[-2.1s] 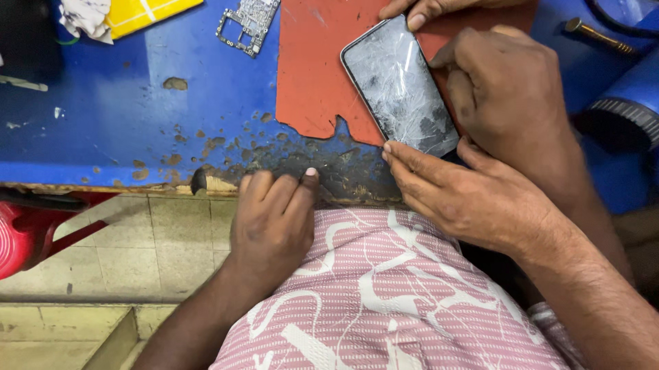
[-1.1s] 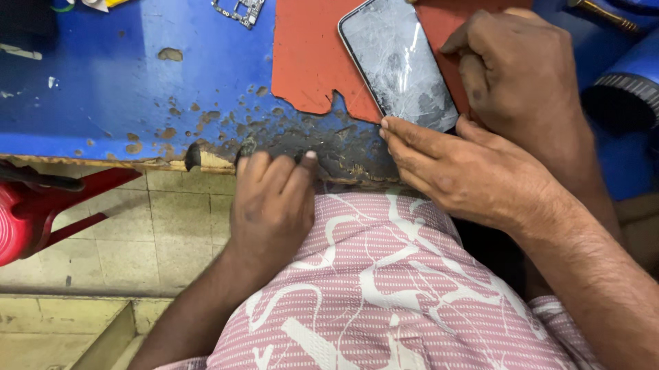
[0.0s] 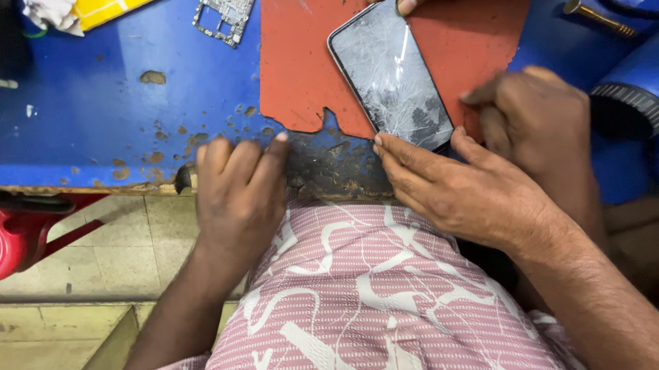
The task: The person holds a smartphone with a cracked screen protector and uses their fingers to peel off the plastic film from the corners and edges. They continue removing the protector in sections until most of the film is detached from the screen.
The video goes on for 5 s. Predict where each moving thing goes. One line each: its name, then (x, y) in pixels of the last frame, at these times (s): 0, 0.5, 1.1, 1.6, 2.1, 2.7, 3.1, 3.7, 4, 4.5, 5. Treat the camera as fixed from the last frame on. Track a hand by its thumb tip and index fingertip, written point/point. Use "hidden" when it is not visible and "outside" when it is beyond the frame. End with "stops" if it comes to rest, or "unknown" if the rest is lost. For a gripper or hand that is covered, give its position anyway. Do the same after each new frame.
thin cutting wire: hidden hidden hidden (309, 140) (341, 104) hidden hidden hidden hidden hidden hidden
left hand: (276, 159)/(285, 135) (289, 141)/(302, 121) (330, 129)/(339, 104) (281, 160)/(287, 147) (312, 117)/(319, 92) (320, 119)/(315, 106) (316, 158)/(331, 133) (306, 148)/(322, 120) (304, 150)/(321, 119) (305, 144)/(321, 116) (332, 132)/(341, 107)
right hand: (417, 187)/(393, 159) (431, 183)/(406, 163) (419, 188)/(400, 160) (418, 191)/(398, 162) (415, 194)/(393, 163) (403, 198)/(412, 183) (414, 188)/(398, 167) (415, 178)/(398, 164) (412, 178)/(398, 165) (412, 178)/(397, 167) (407, 180)/(401, 172)

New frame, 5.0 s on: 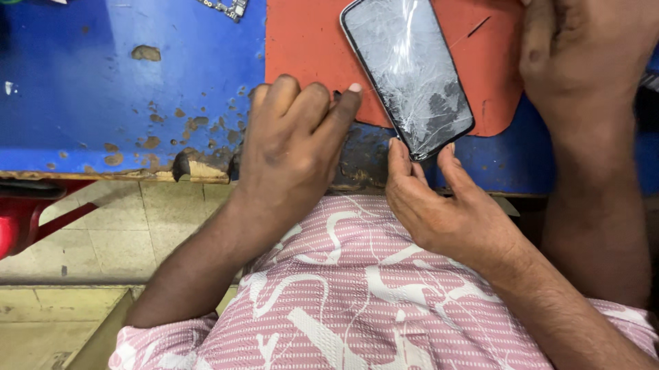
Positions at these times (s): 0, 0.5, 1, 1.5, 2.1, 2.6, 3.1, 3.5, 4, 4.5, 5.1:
thin cutting wire: hidden hidden (464, 58) (411, 76) (415, 76) hidden hidden hidden hidden hidden hidden
left hand: (345, 117)/(355, 90) (339, 130)/(355, 95) (328, 135)/(341, 109) (322, 128)/(336, 103) (320, 117)/(335, 96) (330, 140)/(342, 108) (344, 172)/(355, 138) (343, 126)/(363, 92) (350, 127)/(364, 98) (336, 134)/(352, 105) (334, 91)/(350, 85)
right hand: (419, 170)/(413, 162) (418, 170)/(411, 158) (421, 174)/(412, 161) (419, 176)/(413, 162) (418, 179)/(416, 166) (417, 180)/(423, 168) (418, 179)/(418, 167) (417, 178)/(424, 169) (417, 177)/(424, 169) (424, 174)/(423, 166) (429, 166)/(412, 151)

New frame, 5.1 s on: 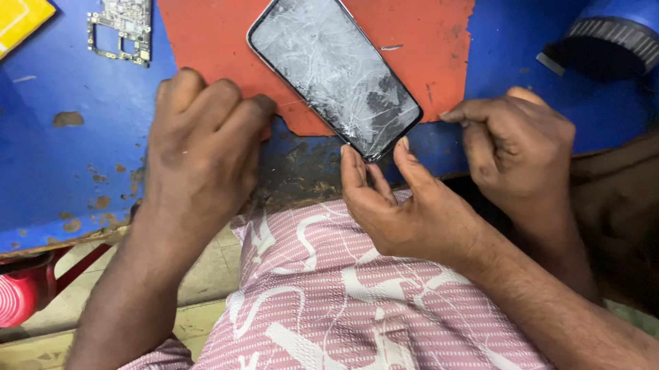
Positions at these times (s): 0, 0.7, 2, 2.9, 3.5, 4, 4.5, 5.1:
smartphone with cracked screen: (335, 67) (335, 67) (335, 67) (335, 67) (335, 67) (335, 67) (335, 67) (357, 71)
thin cutting wire: hidden hidden (311, 93) (311, 101) (311, 111) (320, 115) hidden hidden
left hand: (257, 119)/(268, 112) (274, 103)/(287, 92) (253, 106)/(259, 99) (255, 114)/(267, 104) (229, 122)/(238, 117) (265, 131)/(273, 124) (271, 138)/(279, 132) outside
right hand: (383, 166)/(363, 154) (388, 165)/(370, 151) (434, 146)/(420, 144) (441, 123)/(389, 132) (451, 156)/(400, 161) (447, 159)/(399, 160) (442, 152)/(389, 152) (364, 131)/(385, 42)

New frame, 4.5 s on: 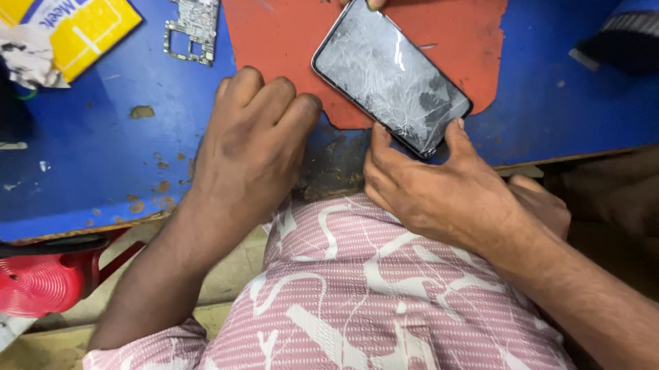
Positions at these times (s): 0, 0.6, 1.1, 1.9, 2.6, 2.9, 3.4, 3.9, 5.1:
smartphone with cracked screen: (391, 78) (363, 84) (369, 82) (323, 90) (321, 99) (322, 102) (336, 109) (319, 86) (321, 93)
left hand: (298, 130)/(306, 124) (59, 112)/(54, 52) (88, 68)/(65, 30) (270, 88)/(368, 56) (276, 92)/(375, 57) (288, 93)/(378, 59) (342, 123)/(329, 2) (321, 98)/(348, 75) (350, 88)/(363, 74)
right hand: (465, 158)/(410, 156) (387, 129)/(411, 43) (384, 132)/(403, 29) (325, 166)/(362, 77) (321, 117)/(338, 105) (337, 101)/(355, 93) (368, 74)/(360, 67) (389, 75)/(385, 43) (376, 80)/(363, 62)

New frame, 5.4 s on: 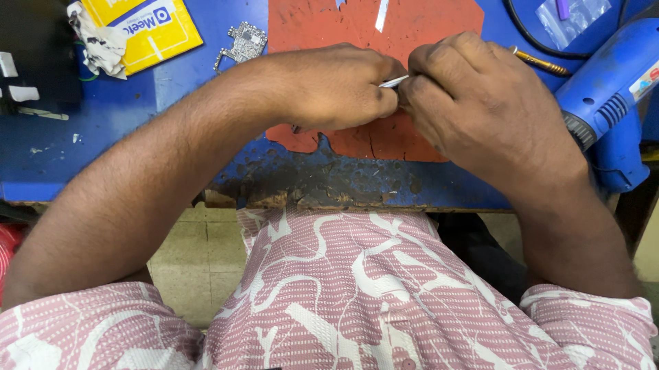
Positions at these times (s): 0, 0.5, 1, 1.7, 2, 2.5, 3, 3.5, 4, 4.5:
smartphone with cracked screen: (375, 95) (375, 92) (373, 92) (372, 99) (372, 99) (396, 76) (397, 73) (395, 69) (393, 66) (392, 58)
left hand: (384, 98)/(387, 102) (380, 96)/(379, 108) (379, 95)/(380, 108) (398, 95)/(397, 104) (401, 79)/(412, 79) (413, 71)/(439, 14) (411, 70)/(432, 7) (408, 68)/(430, 4) (414, 55)/outside (409, 49)/outside
right hand: (414, 104)/(414, 88) (414, 101)/(409, 90) (421, 99)/(412, 88) (428, 93)/(418, 83) (451, 69)/(431, 68) (435, 65)/(473, 30) (423, 48)/(459, 36) (437, 45)/(471, 33) (434, 44)/(466, 25) (445, 44)/(474, 31)

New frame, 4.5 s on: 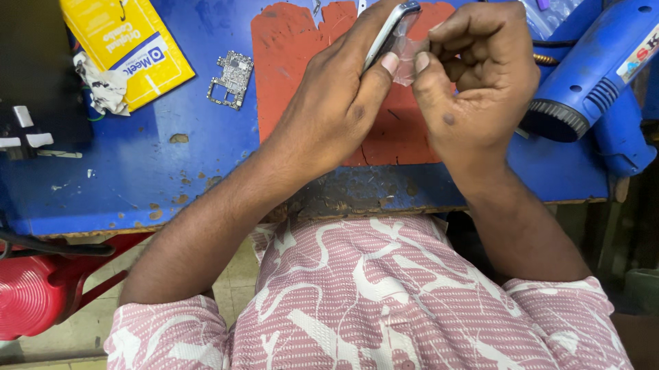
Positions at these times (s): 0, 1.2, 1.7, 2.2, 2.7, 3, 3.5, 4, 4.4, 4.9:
smartphone with cracked screen: (373, 72) (356, 81) (367, 113) (364, 117) (363, 118) (369, 119) (368, 116) stops
clear piece of cracked screen protector: (409, 60) (416, 126) stops
left hand: (387, 61)/(396, 4) (360, 51)/(378, 11) (376, 99)/(397, 54) (377, 109)/(402, 53) (373, 107)/(397, 55) (378, 113)/(399, 59) (380, 109)/(403, 50) (376, 109)/(396, 53) (376, 111)/(401, 56) (375, 106)/(398, 59)
right hand: (423, 52)/(448, 38) (434, 116)/(408, 97) (396, 74)/(410, 27) (420, 55)/(413, 28) (409, 68)/(406, 40) (406, 65)/(406, 42) (425, 56)/(421, 40) (402, 59)/(408, 50) (413, 62)/(419, 54) (423, 57)/(426, 52)

